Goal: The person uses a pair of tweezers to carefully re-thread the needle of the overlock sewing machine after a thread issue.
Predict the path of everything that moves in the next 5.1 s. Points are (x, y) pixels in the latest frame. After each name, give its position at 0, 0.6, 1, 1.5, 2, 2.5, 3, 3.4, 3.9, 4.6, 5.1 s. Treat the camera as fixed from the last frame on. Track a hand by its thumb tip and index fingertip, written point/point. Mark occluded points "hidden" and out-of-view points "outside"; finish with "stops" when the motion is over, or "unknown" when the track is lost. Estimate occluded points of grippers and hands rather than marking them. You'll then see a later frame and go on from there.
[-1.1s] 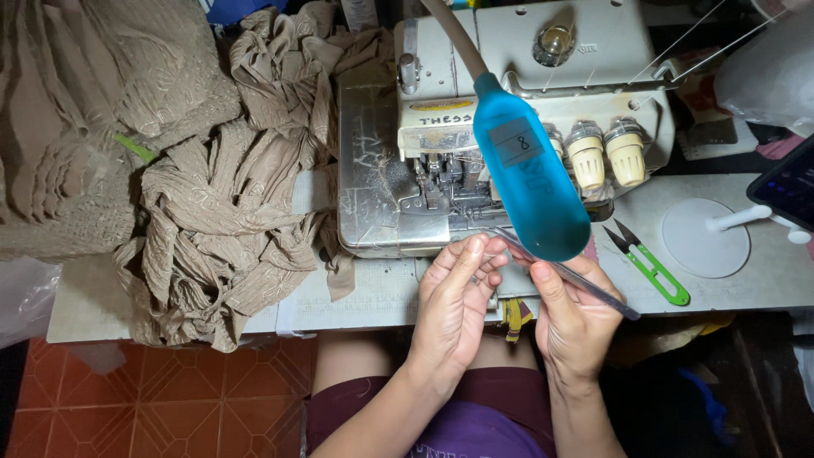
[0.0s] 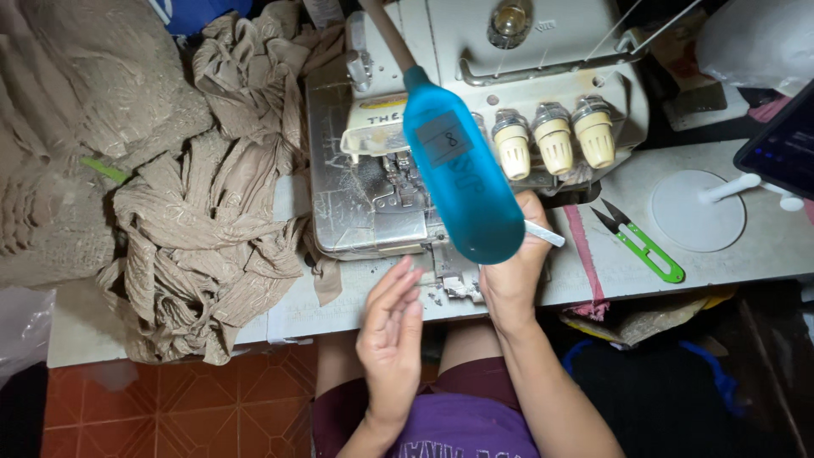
metal tweezers: (532, 229) (509, 216) (510, 215) (508, 211) (508, 209) (511, 211) (508, 208) (507, 207) (504, 206) (512, 207) (503, 210)
left hand: (418, 305)/(416, 275) (399, 297)/(403, 276) (396, 296)/(400, 275) (394, 294)/(398, 273) (395, 293)/(400, 274) (403, 293)/(405, 273) (408, 292)/(407, 269) (410, 291)/(412, 270) (412, 289)/(411, 267) (411, 287)/(411, 266) (404, 290)/(403, 267)
right hand: (475, 217)/(502, 228) (472, 200)/(484, 204) (476, 196)/(487, 203) (473, 194)/(487, 198) (472, 193)/(488, 196) (474, 197)/(489, 199) (472, 194)/(486, 196) (472, 194)/(484, 195) (467, 195)/(482, 197) (475, 194)/(494, 198) (467, 195)/(480, 201)

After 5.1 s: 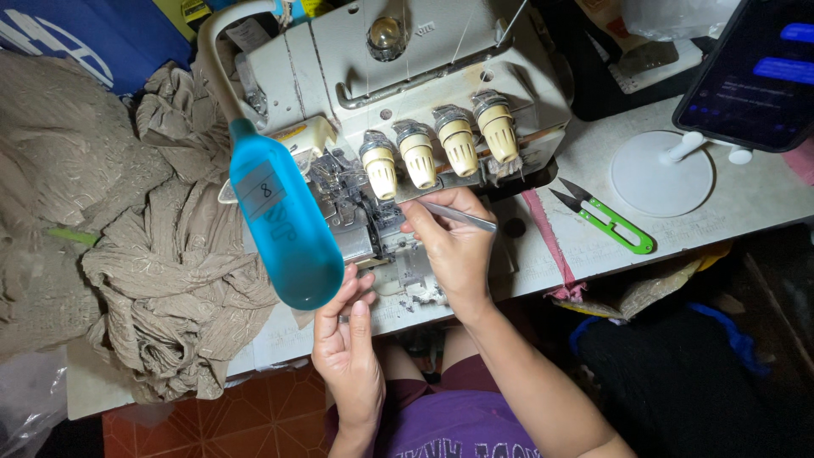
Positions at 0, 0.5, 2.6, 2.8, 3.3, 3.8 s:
metal tweezers: (445, 211) (484, 263) hidden hidden hidden hidden
green thread snips: (605, 219) (605, 219) (605, 219) (605, 219) (556, 224) (466, 299)
left hand: (359, 306)/(356, 284) (396, 278)/(378, 236) (393, 310)/(417, 284) (388, 298)/(404, 294) (431, 380)/(434, 373) (431, 406)/(435, 403)
right hand: (406, 202)/(421, 206) (463, 265)/(473, 263) (374, 301)/(366, 306) (524, 279)/(522, 265) (547, 241)/(544, 220) (420, 318)/(439, 300)

